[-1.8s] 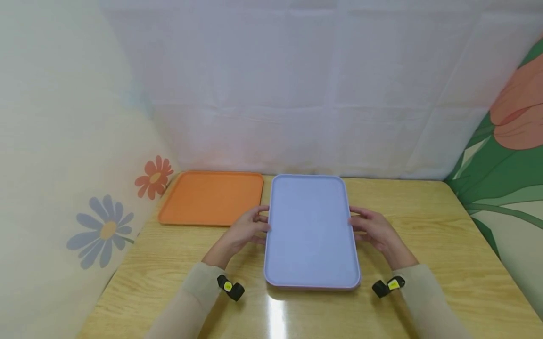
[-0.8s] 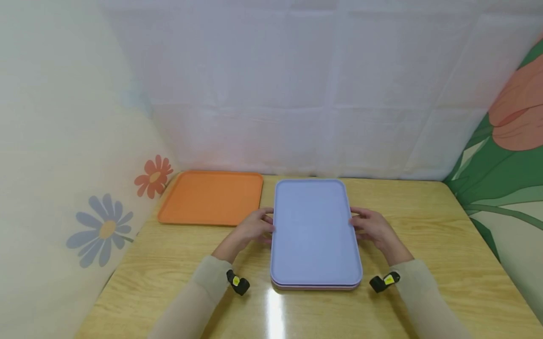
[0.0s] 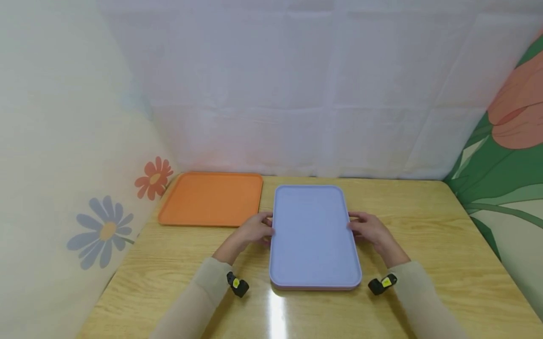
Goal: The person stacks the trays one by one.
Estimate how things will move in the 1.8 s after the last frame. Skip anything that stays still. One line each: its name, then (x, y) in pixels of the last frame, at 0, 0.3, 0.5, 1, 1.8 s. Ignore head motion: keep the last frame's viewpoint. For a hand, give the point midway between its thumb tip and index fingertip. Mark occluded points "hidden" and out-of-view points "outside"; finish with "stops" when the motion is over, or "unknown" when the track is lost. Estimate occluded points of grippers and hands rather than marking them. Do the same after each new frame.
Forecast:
left hand: (258, 222) (255, 221) (247, 217) (208, 207) (167, 196)

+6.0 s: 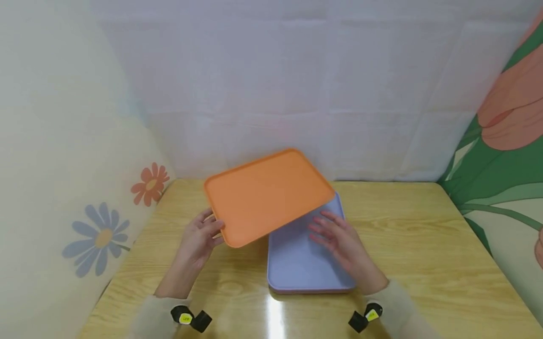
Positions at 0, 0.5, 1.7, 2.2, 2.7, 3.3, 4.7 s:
orange tray: (267, 195) (287, 197) (299, 215) (305, 232) (308, 231) stops
left hand: (206, 213) (227, 218) (226, 214) (246, 215) (250, 218) (251, 216) (256, 221)
right hand: (304, 216) (301, 213) (325, 210) (327, 213) (329, 211) (328, 208) (326, 213)

